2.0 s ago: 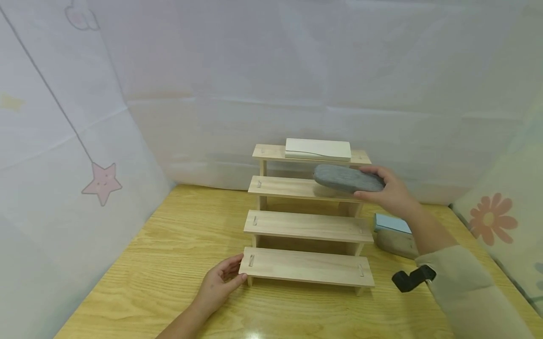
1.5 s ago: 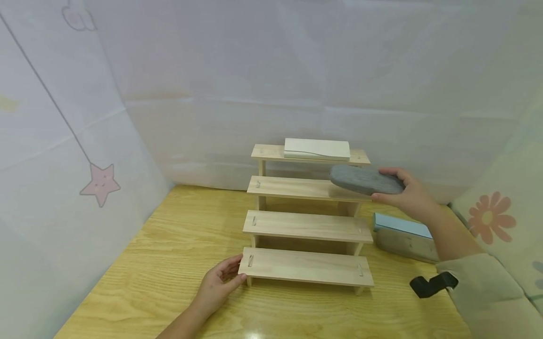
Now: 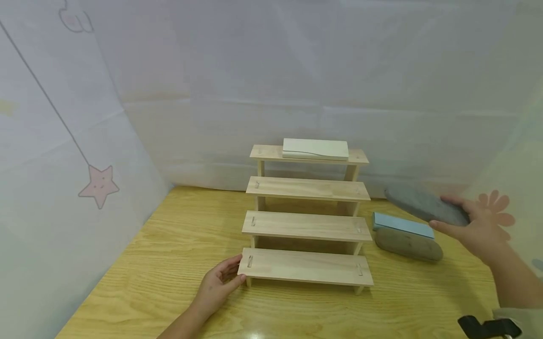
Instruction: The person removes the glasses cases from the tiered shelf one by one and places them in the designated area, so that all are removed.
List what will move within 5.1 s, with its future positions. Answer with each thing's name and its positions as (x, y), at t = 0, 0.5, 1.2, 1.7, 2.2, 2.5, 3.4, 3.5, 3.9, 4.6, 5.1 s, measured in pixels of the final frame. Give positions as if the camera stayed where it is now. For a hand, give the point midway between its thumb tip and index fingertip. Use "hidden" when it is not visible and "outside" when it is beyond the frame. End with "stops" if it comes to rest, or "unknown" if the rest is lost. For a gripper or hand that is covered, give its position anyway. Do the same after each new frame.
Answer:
gray oval glasses case: (426, 204) (431, 222) (422, 245) (418, 254) (411, 264) (409, 264) (410, 260) (410, 259) (410, 255) stops
right hand: (429, 205) (433, 224) (425, 247) (422, 257) (414, 265) (412, 266) (413, 262) (413, 261) (414, 257) (414, 252) (412, 228)

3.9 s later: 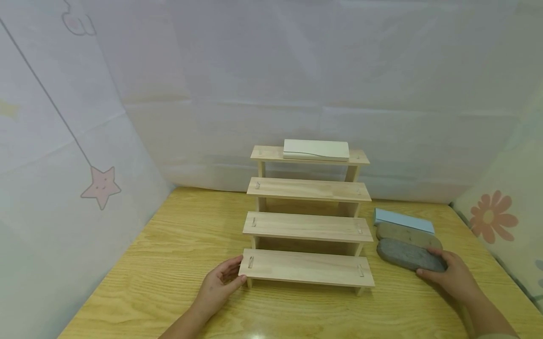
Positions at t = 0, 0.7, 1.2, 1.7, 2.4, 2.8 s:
right hand: (415, 258) (416, 253) (413, 228) (401, 203) (375, 173) unknown

